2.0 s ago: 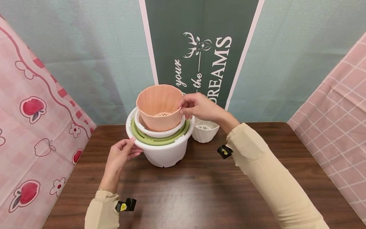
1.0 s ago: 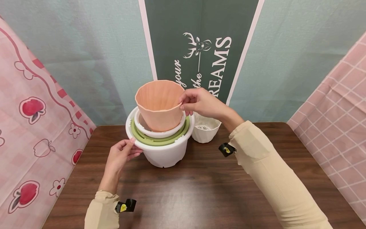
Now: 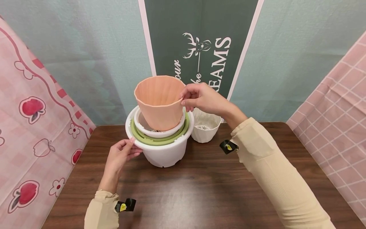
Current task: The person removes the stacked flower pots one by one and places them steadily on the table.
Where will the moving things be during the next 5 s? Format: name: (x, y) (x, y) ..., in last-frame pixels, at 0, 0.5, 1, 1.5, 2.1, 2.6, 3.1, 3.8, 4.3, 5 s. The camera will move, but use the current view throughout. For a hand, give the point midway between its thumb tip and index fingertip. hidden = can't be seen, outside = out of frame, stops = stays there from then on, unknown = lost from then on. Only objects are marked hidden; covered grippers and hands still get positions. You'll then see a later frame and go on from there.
peach ribbed flower pot: (161, 102) (161, 101) (163, 101) (166, 99) (173, 99) (184, 98) (196, 97) (211, 98) (224, 99) (238, 104)
right hand: (184, 102) (186, 101) (187, 100) (190, 98) (197, 97) (208, 95) (220, 93) (235, 95) (248, 97) (262, 105)

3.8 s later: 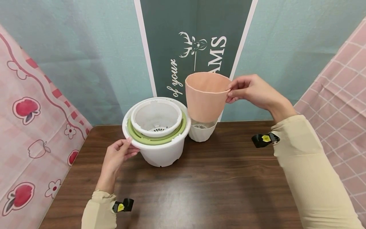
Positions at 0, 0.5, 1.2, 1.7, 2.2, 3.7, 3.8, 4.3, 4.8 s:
peach ribbed flower pot: (208, 97) (220, 98) (234, 103) (240, 110) (242, 116) (235, 126) (235, 126) (235, 126) (241, 125)
right hand: (231, 93) (243, 95) (257, 103) (263, 112) (263, 119) (251, 132) (251, 132) (251, 132) (257, 131)

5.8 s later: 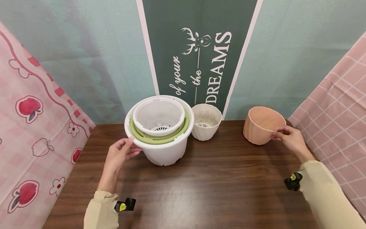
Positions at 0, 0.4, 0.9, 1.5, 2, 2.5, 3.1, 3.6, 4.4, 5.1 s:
peach ribbed flower pot: (264, 125) (270, 126) (275, 124) (279, 123) stops
right hand: (280, 132) (286, 133) (291, 132) (294, 131) (297, 130) (297, 129) (294, 129) (293, 133) (280, 131) (264, 130)

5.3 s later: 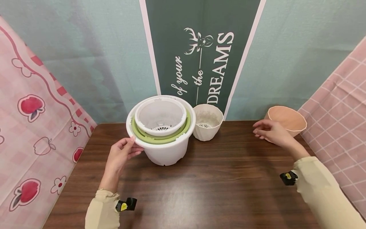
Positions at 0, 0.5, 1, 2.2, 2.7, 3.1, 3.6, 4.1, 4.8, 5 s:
right hand: (261, 130) (249, 131) (238, 129) (214, 124) (206, 123) (201, 121) (194, 120) (188, 122) stops

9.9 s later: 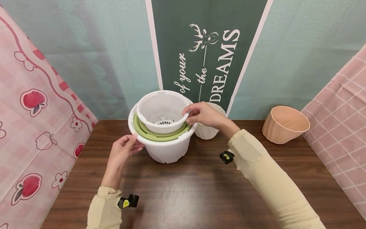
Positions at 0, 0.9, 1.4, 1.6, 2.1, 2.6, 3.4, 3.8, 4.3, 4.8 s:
medium white round-rimmed flower pot: (164, 112) (163, 110) (163, 107) (163, 106) (163, 105) (164, 102) (167, 98) (169, 97) (174, 95) (182, 93)
right hand: (188, 120) (189, 116) (190, 112) (190, 111) (191, 109) (192, 105) (198, 99) (200, 97) (205, 94) (213, 93)

